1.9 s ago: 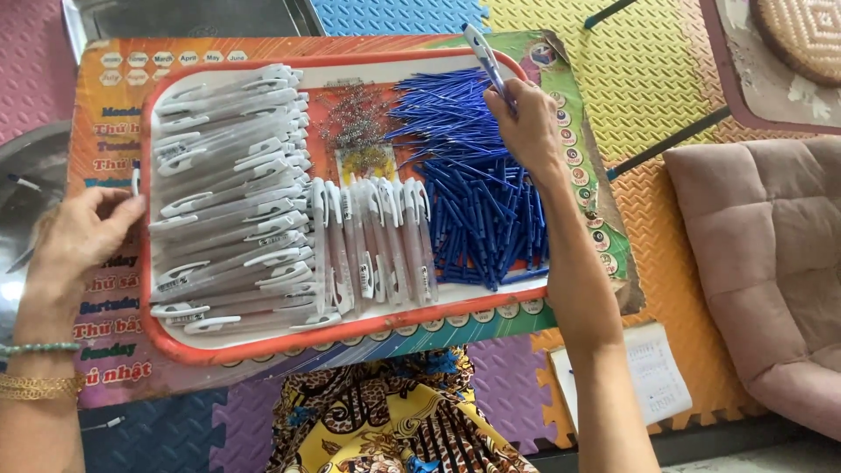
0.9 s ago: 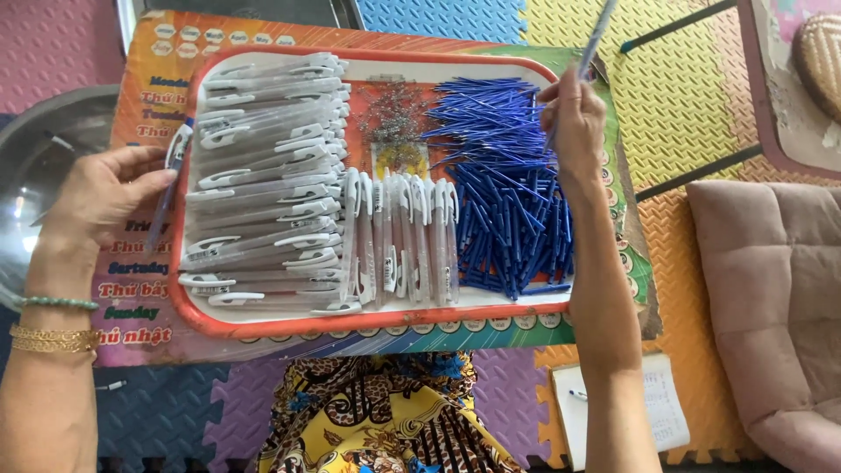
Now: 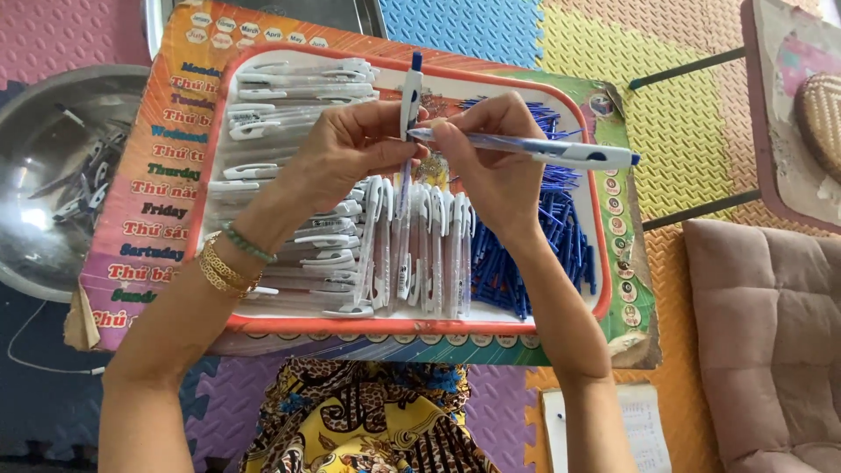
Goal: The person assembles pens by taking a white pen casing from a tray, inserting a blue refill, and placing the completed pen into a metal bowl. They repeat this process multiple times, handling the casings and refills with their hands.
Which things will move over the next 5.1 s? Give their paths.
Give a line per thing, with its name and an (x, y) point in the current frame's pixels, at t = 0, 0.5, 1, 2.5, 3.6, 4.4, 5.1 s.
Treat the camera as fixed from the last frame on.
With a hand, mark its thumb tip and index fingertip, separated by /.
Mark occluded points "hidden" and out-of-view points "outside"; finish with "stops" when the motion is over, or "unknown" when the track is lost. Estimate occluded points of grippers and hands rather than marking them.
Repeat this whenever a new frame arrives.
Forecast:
white and blue retractable pen: (526, 146) (510, 145) (432, 220) (560, 155) (504, 117) (538, 108) (535, 107)
clear pen casing with white clip: (409, 142) (401, 146) (393, 147) (419, 155) (384, 75) hidden hidden
left hand: (414, 151)/(423, 111) (409, 157)/(416, 115) (408, 146)/(412, 116) (420, 162)/(437, 150) (390, 81)/(376, 84) (337, 171)/(342, 133) (187, 214)/(195, 172)
right hand: (434, 126)/(456, 124) (425, 129)/(441, 131) (398, 157)/(403, 168) (526, 141)/(505, 144) (498, 127)/(499, 137) (532, 120)/(543, 138) (532, 119)/(537, 130)

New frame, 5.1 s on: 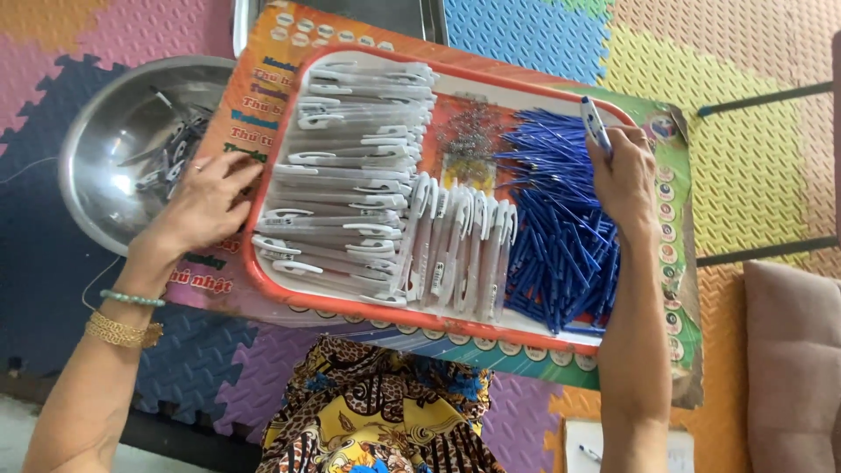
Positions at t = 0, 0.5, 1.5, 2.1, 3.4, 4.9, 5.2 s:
white and blue retractable pen: (597, 129) (597, 127) (591, 134) (593, 131) (599, 133) (598, 163) (593, 162)
left hand: (254, 197)/(266, 160) (288, 123)/(264, 86) (303, 72)/(293, 71) (263, 157)/(258, 133) (183, 179)/(175, 184) (490, 179)/(494, 132) (495, 181)/(496, 139)
right hand: (592, 140)/(596, 152) (591, 139)/(599, 157) (591, 149)/(592, 139) (589, 149)/(594, 134) (591, 142)/(593, 151) (510, 143)/(518, 145) (508, 147)/(521, 152)

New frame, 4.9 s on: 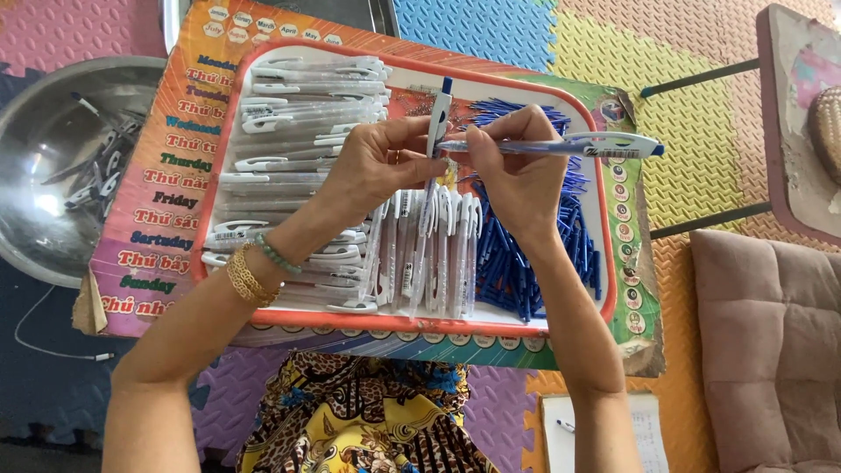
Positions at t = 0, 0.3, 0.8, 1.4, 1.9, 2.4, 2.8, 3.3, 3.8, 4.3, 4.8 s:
white and blue retractable pen: (552, 146) (547, 145) (544, 164) (613, 128) (578, 102) (686, 129) (645, 176) (638, 199) (595, 137) (631, 117) (613, 125)
clear pen casing with white clip: (432, 164) (433, 165) (435, 166) (441, 186) (447, 217) (442, 244) (436, 262) (424, 259) (420, 245) (398, 117) (409, 193)
blue pen refill with plunger: (435, 147) (436, 150) (438, 156) (447, 178) (476, 190) (558, 177) (539, 226) (537, 223) (520, 190) (561, 139) hidden
left hand: (449, 168)/(449, 120) (454, 170)/(452, 127) (454, 175)/(451, 140) (462, 185)/(474, 153) (461, 228)/(486, 165) (454, 256)/(493, 204) (437, 279)/(486, 236) (438, 270)/(486, 227) (437, 252)/(478, 204) (395, 100)/(389, 113) (411, 188)/(431, 175)
right hand: (466, 131)/(474, 132) (463, 134)/(477, 139) (470, 148)/(484, 154) (545, 120)/(519, 121) (525, 129)/(531, 155) (644, 139)/(625, 150) (620, 195)/(609, 204) (618, 212)/(613, 221) (568, 162)/(557, 170) (602, 118)/(589, 132) (584, 131)/(580, 143)

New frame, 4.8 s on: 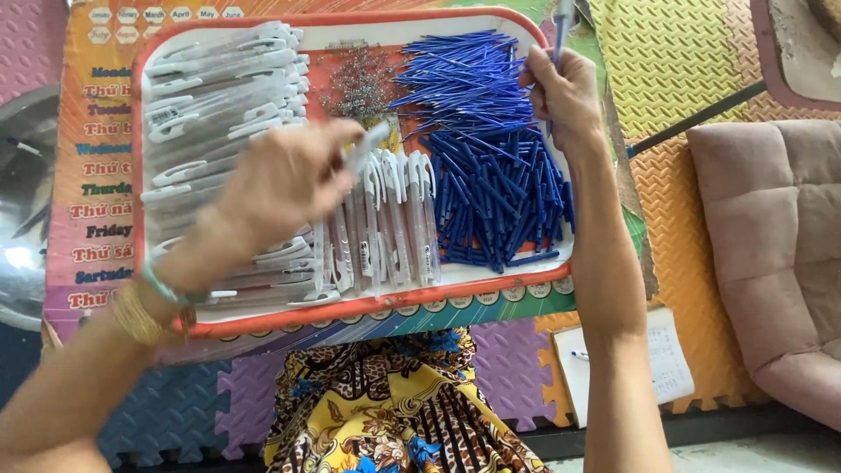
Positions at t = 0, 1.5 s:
white and blue retractable pen: (561, 34) (569, 57)
left hand: (346, 163)/(363, 143) (439, 236)/(434, 183)
right hand: (531, 50)/(529, 65) (550, 89)/(554, 77)

